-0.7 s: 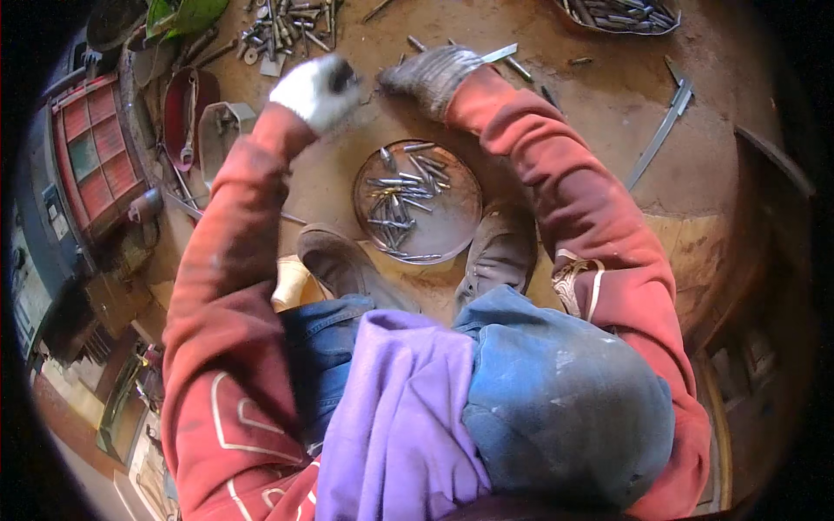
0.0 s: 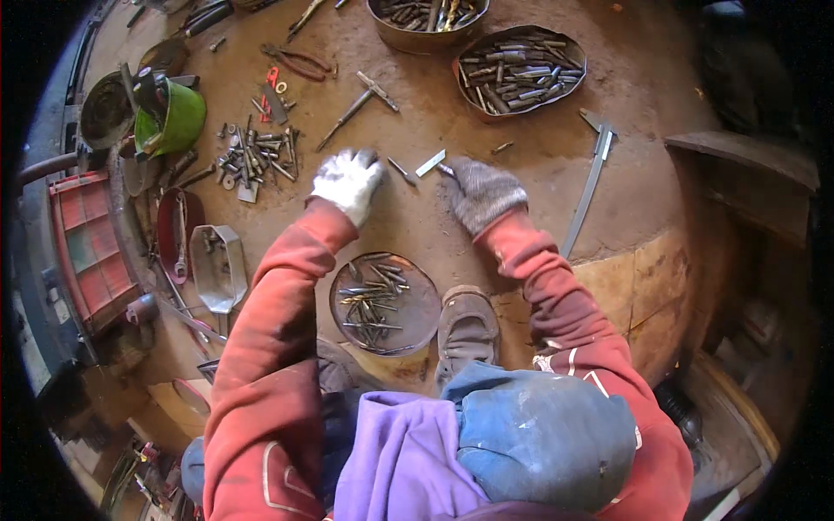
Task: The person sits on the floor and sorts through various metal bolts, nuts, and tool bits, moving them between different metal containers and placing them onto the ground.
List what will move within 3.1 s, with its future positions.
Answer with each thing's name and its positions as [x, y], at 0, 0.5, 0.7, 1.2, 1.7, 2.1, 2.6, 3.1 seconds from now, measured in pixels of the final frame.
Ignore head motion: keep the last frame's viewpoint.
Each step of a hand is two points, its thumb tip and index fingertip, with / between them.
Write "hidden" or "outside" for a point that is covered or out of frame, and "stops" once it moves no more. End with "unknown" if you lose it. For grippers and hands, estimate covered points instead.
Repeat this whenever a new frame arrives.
flat silver metal bar: [430, 163] [430, 163] [430, 163] [430, 163] [435, 170] [422, 227] [439, 220] [455, 213]
cylindrical steel tool bit: [446, 169] [454, 261] [476, 270] hidden hidden hidden hidden hidden
left hand: [369, 185]/[378, 169] [387, 183]/[394, 170] [386, 187]/[390, 176] [391, 165]/[396, 167] [430, 175]/[416, 170] [436, 224]/[431, 229] [449, 210]/[456, 200] [460, 184]/[465, 183]
right hand: [450, 179]/[457, 181] [458, 262]/[456, 266] [484, 277]/[473, 270] [512, 163]/[517, 159] [507, 194]/[514, 181] [485, 213]/[494, 203] [500, 221]/[512, 226] [448, 253]/[434, 221]

